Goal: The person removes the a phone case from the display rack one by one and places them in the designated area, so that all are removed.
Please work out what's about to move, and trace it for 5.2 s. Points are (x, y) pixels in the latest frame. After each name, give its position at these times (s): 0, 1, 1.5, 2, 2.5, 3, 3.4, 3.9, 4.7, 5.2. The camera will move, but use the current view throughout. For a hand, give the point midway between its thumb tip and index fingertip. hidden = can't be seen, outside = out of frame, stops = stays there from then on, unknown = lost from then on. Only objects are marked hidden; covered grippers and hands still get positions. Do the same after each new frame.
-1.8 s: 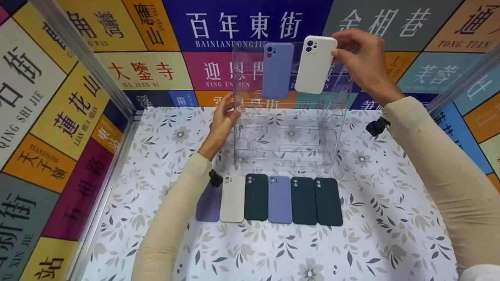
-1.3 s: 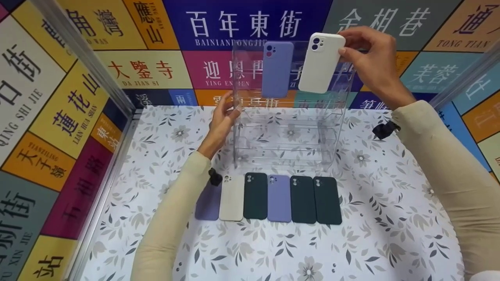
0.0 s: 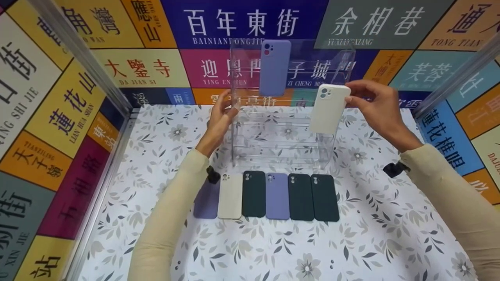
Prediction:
white phone case: (330, 109) (339, 130) (343, 142) (346, 159) (349, 172) (353, 183) (353, 189) (350, 196) (347, 196) (346, 195)
right hand: (350, 88) (359, 109) (363, 122) (365, 138) (369, 151) (369, 160) (367, 166) (362, 173) (358, 172) (356, 172)

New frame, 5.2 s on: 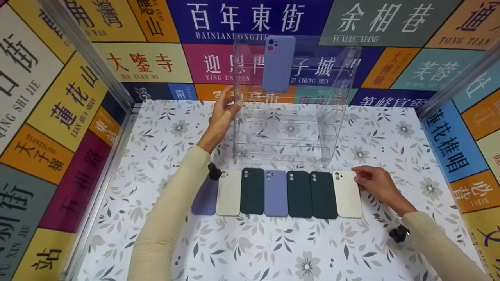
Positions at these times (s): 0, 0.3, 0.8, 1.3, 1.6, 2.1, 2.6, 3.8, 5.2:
right hand: (358, 171) (358, 171) (363, 167) (378, 141) (382, 127) (375, 105) (356, 89) (326, 65) (298, 42)

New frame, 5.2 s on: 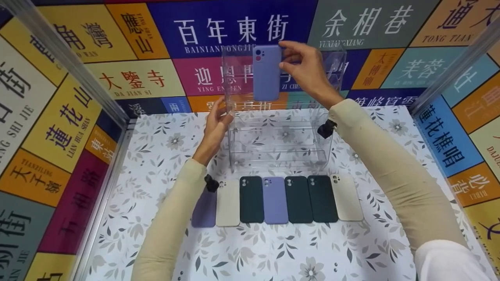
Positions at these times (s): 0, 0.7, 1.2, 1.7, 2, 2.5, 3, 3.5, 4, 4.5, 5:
lavender phone case: (267, 73) (268, 75) (286, 71) (307, 84) (318, 96) (331, 111) (338, 131) (344, 143) (348, 156) (354, 167) (363, 178)
right hand: (284, 51) (285, 54) (306, 50) (327, 63) (339, 74) (352, 91) (360, 111) (365, 124) (367, 136) (371, 146) (379, 157)

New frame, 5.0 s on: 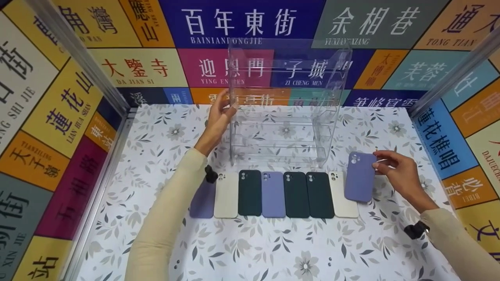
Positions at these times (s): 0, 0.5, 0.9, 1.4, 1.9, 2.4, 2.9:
lavender phone case: (360, 176) (367, 187) (367, 189) (369, 192) stops
right hand: (377, 156) (382, 164) (382, 165) (383, 168) (380, 169) (376, 172) (375, 172)

